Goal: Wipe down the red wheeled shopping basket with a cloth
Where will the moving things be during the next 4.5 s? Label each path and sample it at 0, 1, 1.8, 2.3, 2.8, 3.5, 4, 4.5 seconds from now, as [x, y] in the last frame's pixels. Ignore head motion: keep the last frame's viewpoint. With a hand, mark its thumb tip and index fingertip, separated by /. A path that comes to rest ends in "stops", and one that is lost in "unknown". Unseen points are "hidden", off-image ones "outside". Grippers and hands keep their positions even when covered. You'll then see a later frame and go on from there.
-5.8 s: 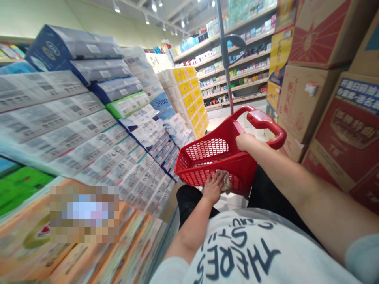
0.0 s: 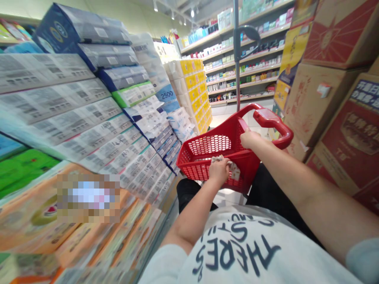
red wheeled shopping basket: [228, 154] [229, 153] [226, 152] [230, 147] [229, 144] [229, 144] [226, 141] [225, 150]
beige cleaning cloth: [231, 167] [233, 163] [224, 157] [233, 155] [230, 151] [217, 155] [231, 161] [205, 161]
left hand: [228, 165]/[230, 162] [230, 155]/[229, 157] [220, 149]/[220, 152] [226, 147]/[228, 149] [223, 141]/[225, 143] [215, 143]/[218, 145] [227, 147]/[230, 151] [203, 150]/[207, 155]
right hand: [242, 144]/[241, 136] [244, 143]/[242, 136] [247, 137]/[248, 138] [256, 130]/[256, 133] [240, 140]/[243, 140] [231, 149]/[231, 154] [232, 138]/[233, 137] [224, 146]/[226, 144]

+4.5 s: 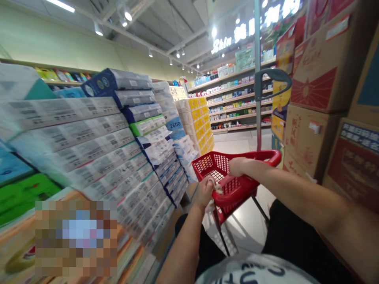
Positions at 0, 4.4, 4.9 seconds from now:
beige cleaning cloth: [213, 192] [212, 185] [213, 179]
left hand: [211, 179]/[215, 186] [214, 182]/[216, 182] [211, 179]/[216, 175]
right hand: [232, 176]/[233, 174] [224, 174]/[225, 173] unknown

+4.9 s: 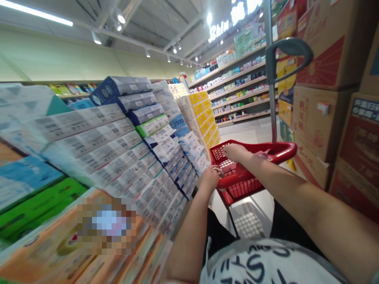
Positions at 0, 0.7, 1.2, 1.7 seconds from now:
beige cleaning cloth: [218, 171] [218, 162] [209, 168] [211, 171]
left hand: [216, 171]/[220, 167] [215, 168]/[218, 163] [201, 164]/[205, 160] [208, 166]/[207, 168]

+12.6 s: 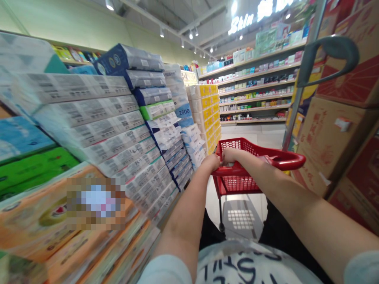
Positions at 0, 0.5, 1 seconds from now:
beige cleaning cloth: [223, 163] [220, 164] [215, 165]
right hand: [225, 164]/[223, 163] [222, 157]/[222, 160] [218, 168]/[215, 167]

